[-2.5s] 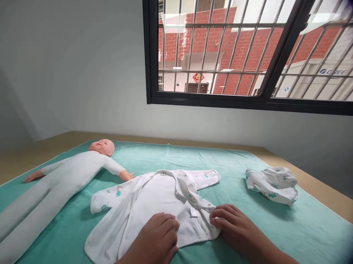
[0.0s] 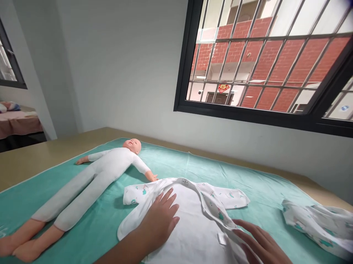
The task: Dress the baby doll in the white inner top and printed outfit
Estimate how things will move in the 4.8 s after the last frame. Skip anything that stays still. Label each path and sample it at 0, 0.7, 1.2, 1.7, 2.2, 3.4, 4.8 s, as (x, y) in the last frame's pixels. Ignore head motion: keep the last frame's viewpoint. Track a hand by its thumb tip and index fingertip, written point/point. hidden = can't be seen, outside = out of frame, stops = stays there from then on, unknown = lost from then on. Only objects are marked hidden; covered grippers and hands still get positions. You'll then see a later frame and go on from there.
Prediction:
white printed baby top: (186, 219) (189, 218) (182, 222) (182, 207) (183, 220) stops
left hand: (178, 217)/(179, 210) (180, 223)/(182, 213) (173, 212)/(177, 200) (184, 238)/(196, 234) (172, 209)/(176, 201) (174, 215)/(178, 207) (174, 216)/(179, 208)
right hand: (244, 246)/(234, 233) (215, 185)/(214, 188) (191, 198)/(186, 188) (178, 178)/(176, 181) (188, 168)/(185, 166) (201, 162)/(190, 161) (203, 166)/(200, 163)

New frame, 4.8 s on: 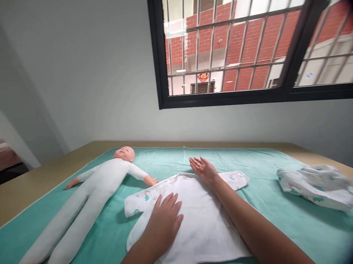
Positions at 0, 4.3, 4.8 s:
baby doll with white cloth body: (106, 177) (193, 194) (191, 197)
white printed baby top: (191, 214) (170, 225) (167, 224)
left hand: (181, 215)/(184, 205) (172, 197)/(166, 188) (157, 186)/(156, 189)
right hand: (200, 158)/(196, 156) (166, 179)/(163, 177) (165, 187)/(160, 180)

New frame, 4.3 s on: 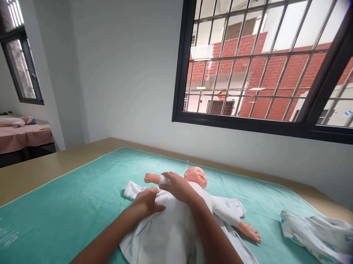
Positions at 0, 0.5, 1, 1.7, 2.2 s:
baby doll with white cloth body: (185, 208) (184, 209) (185, 213) (189, 215) (190, 214)
left hand: (165, 204)/(162, 194) (154, 190)/(152, 192) (154, 191)/(154, 188) (148, 189)/(148, 189) (156, 193)/(157, 194)
right hand: (162, 184)/(161, 182) (160, 192)/(157, 185) (158, 190)/(163, 192) (165, 189)/(167, 190) (162, 191)/(166, 191)

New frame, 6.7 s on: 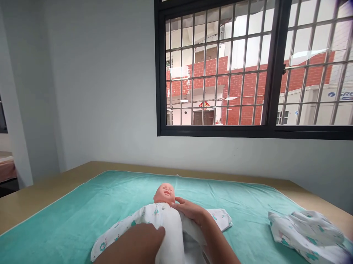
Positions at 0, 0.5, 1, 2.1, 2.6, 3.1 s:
baby doll with white cloth body: (168, 231) (168, 230) (163, 228) (159, 226) (163, 223) (167, 221)

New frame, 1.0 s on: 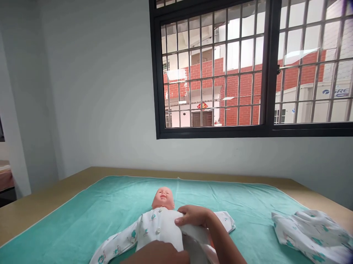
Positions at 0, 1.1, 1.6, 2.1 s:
baby doll with white cloth body: (165, 235) (161, 233) (165, 230) (169, 227)
right hand: (178, 225)/(178, 222) (235, 216)/(230, 215) (245, 220)/(242, 208) (261, 219)/(258, 209)

